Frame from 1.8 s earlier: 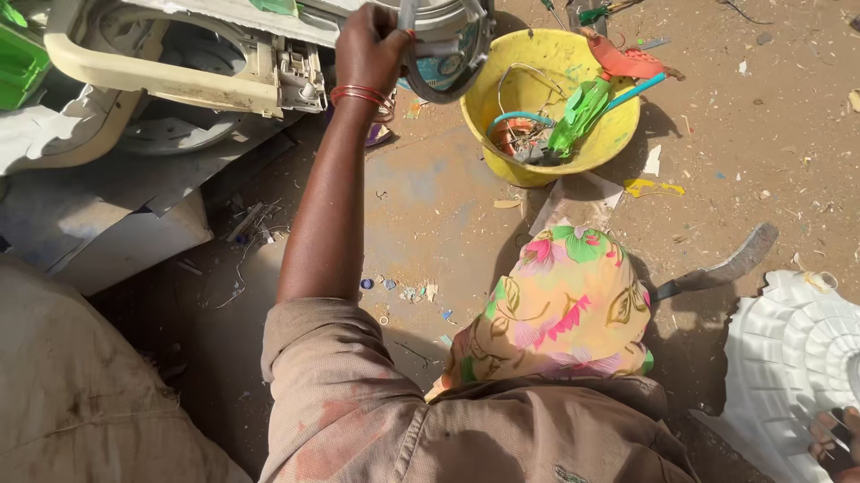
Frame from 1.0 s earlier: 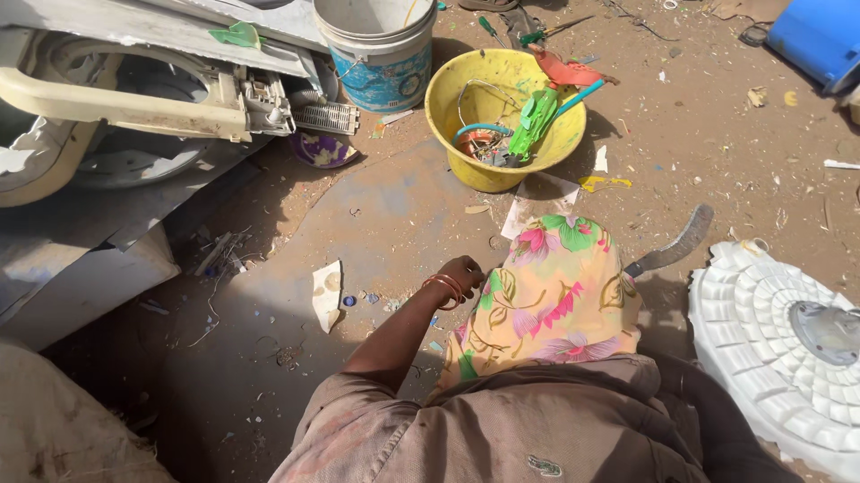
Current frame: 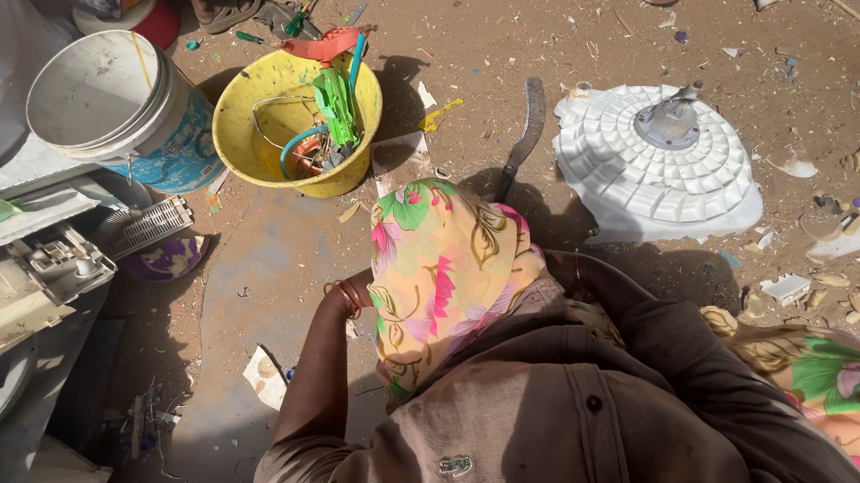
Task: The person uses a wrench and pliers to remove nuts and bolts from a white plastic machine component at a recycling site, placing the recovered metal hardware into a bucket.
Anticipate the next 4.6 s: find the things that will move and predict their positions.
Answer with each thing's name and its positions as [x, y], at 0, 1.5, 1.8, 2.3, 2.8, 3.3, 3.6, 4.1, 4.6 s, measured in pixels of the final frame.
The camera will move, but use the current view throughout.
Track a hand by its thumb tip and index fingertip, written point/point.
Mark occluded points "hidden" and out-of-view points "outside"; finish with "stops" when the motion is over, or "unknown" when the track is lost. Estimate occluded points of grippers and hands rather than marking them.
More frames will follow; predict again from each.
white ribbed plastic machine component: [658, 158] [646, 135] [638, 170] [650, 192] [652, 193] [611, 196] stops
left hand: [395, 286]/[389, 294] [513, 208]/[507, 190] [520, 195]/[516, 178] [527, 203]/[525, 180] [522, 200]/[522, 176] [527, 201]/[533, 173] [522, 204]/[532, 178] [515, 206]/[516, 181] [534, 200]/[534, 179]
right hand: [538, 274]/[532, 271] [695, 160]/[676, 178] [718, 210]/[708, 216] [710, 163]/[772, 155] [650, 177]/[663, 151] [623, 180]/[640, 153] [622, 174]/[643, 158] [626, 171]/[640, 150] [625, 171]/[642, 148]

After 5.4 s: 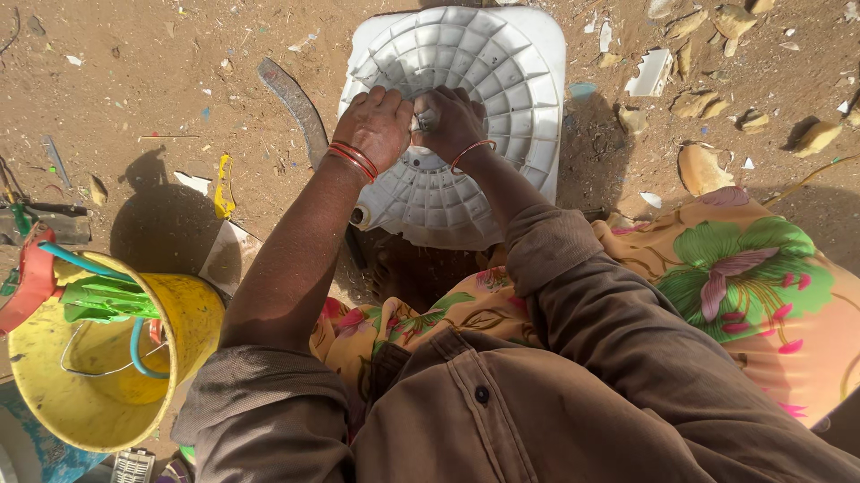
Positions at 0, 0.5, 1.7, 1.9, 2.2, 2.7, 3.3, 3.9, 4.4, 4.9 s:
white ribbed plastic machine component: [454, 127] [449, 135] [435, 234] [431, 228] [442, 224] [442, 218] [440, 217] [441, 242] [449, 226] [438, 244]
white bucket with blue label: [30, 436] [30, 436] [30, 436] [30, 436] [30, 436] outside [3, 475] outside outside outside
thin yellow plastic strip: hidden hidden hidden hidden hidden hidden [41, 446] [41, 446] [221, 453] [245, 478]
left hand: [404, 129]/[401, 111] [391, 144]/[382, 113] [94, 373]/[58, 379] outside outside outside outside outside outside [158, 482]/[161, 480]
right hand: [414, 144]/[418, 111] [413, 142]/[416, 112] [464, 187]/[478, 171] [467, 186]/[481, 171] [481, 187]/[494, 172] [481, 181]/[496, 166] [463, 166]/[478, 153] [461, 195]/[474, 178] [474, 186]/[486, 178] [468, 217]/[484, 200]

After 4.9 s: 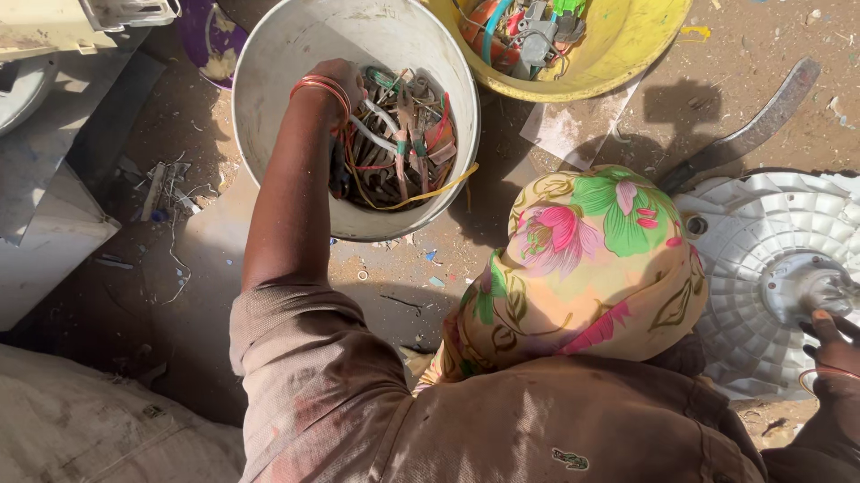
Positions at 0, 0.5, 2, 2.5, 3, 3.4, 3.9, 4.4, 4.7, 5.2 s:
white ribbed plastic machine component: [782, 284] [782, 280] [778, 293] [775, 277] [844, 289] outside stops
long metal ring wrench: hidden hidden hidden [230, 53] [437, 4] [835, 86] outside outside outside outside
thin yellow plastic strip: [427, 196] [427, 196] [427, 196] [427, 196] [427, 196] [538, 104] outside hidden hidden hidden
left hand: [360, 91]/[356, 92] [376, 104]/[379, 95] [373, 175]/[371, 167] [297, 105]/[291, 102] [396, 24]/[373, 28] [768, 55]/[758, 48] outside outside outside outside
right hand: [816, 299]/[821, 301] [815, 308]/[817, 306] [808, 314]/[831, 307] [802, 304]/[835, 294] [838, 286]/outside outside outside outside outside outside

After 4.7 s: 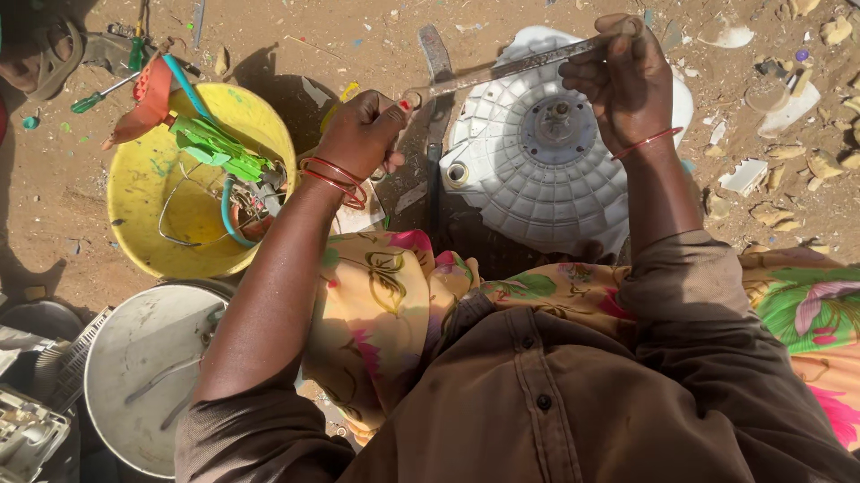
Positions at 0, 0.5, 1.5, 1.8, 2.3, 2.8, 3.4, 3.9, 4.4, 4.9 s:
white ribbed plastic machine component: [554, 145] [554, 145] [561, 120] [561, 116] [549, 116] [563, 121] [563, 124] [563, 124] [554, 122] [546, 122]
long metal ring wrench: [511, 68] [445, 86] [492, 126] [512, 187] [467, 128] [475, 107] [451, 87] [467, 93] [490, 126] [482, 131]
left hand: [410, 111]/[398, 120] [455, 32]/[461, 27] [496, 137]/[499, 124] [515, 191]/[511, 190] [465, 142]/[470, 116] [481, 98]/[490, 88] [427, 28]/[434, 20] [465, 115]/[481, 83] [501, 127]/[496, 119] [502, 125]/[498, 111]
right hand: [617, 37]/[597, 24] [550, 129]/[533, 95] [550, 101]/[548, 82] [558, 85]/[557, 64] [557, 70]/[548, 78] [540, 83]/[533, 93] [480, 137]/[471, 146] [523, 101]/[518, 132] [561, 67]/[547, 84] [547, 99]/[540, 90]

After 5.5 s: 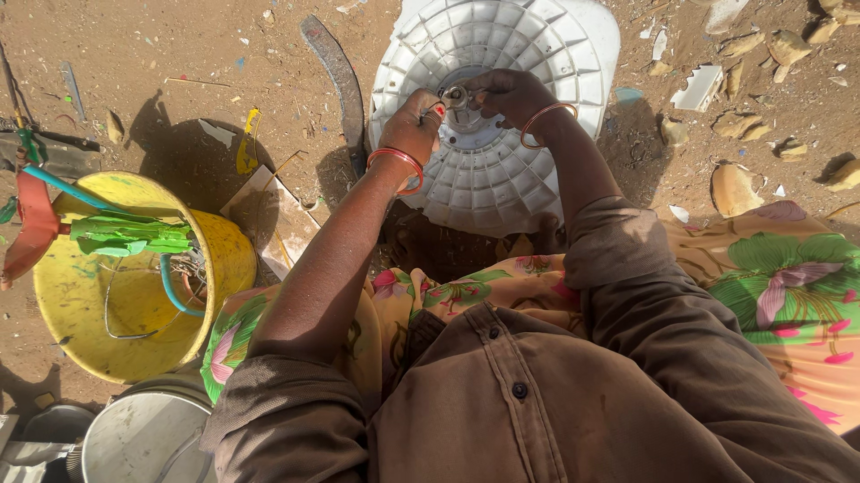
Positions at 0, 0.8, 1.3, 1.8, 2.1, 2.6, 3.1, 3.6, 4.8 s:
white ribbed plastic machine component: [489, 114] [503, 111] [501, 109] [502, 112] [500, 110] [500, 108] [497, 107] [502, 111] [454, 228]
long metal ring wrench: [421, 131] [434, 170] [380, 109] [413, 138] [455, 182] [432, 149] [382, 156] [439, 125] [352, 193]
left hand: [445, 110]/[445, 111] [456, 112]/[460, 110] [439, 99]/[435, 92] [443, 118]/[445, 113] [477, 115]/[473, 116] [458, 121]/[459, 114] [437, 126]/[429, 115] [443, 112]/[445, 131] [205, 318]/[156, 303]
right hand: [480, 100]/[470, 88] [467, 112]/[470, 73] [469, 117]/[470, 78] [472, 118]/[478, 80] [479, 113]/[477, 78] [467, 121]/[472, 82] [461, 119]/[466, 81] [466, 120]/[471, 81] [351, 208]/[367, 201]

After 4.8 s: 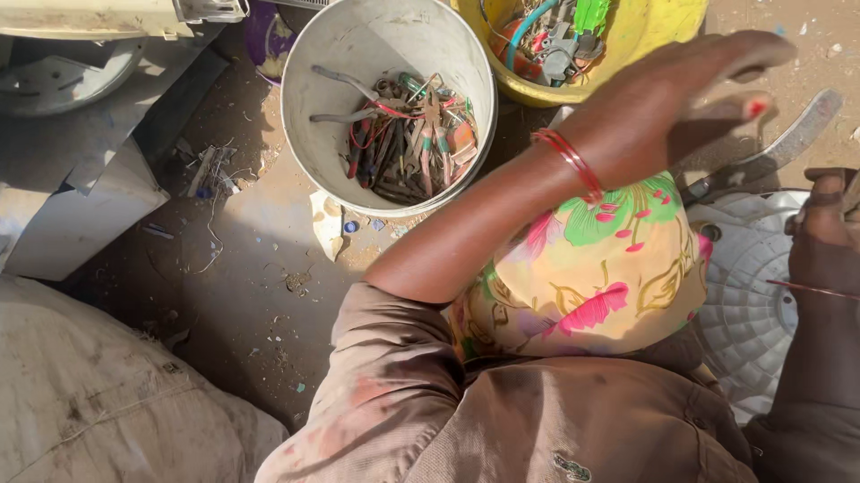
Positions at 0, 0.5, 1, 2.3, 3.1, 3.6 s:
gray-handled pliers: [356, 102] [343, 81] [342, 90] [425, 162] stops
left hand: [739, 109]/[762, 46] [356, 96]/[352, 94] [373, 110]/[370, 115] [363, 94]/[361, 94] [375, 107]/[361, 113] [359, 95]/[339, 100]
right hand: [812, 184]/[807, 193] outside outside outside/[847, 318] outside/[851, 326] outside/[842, 317]

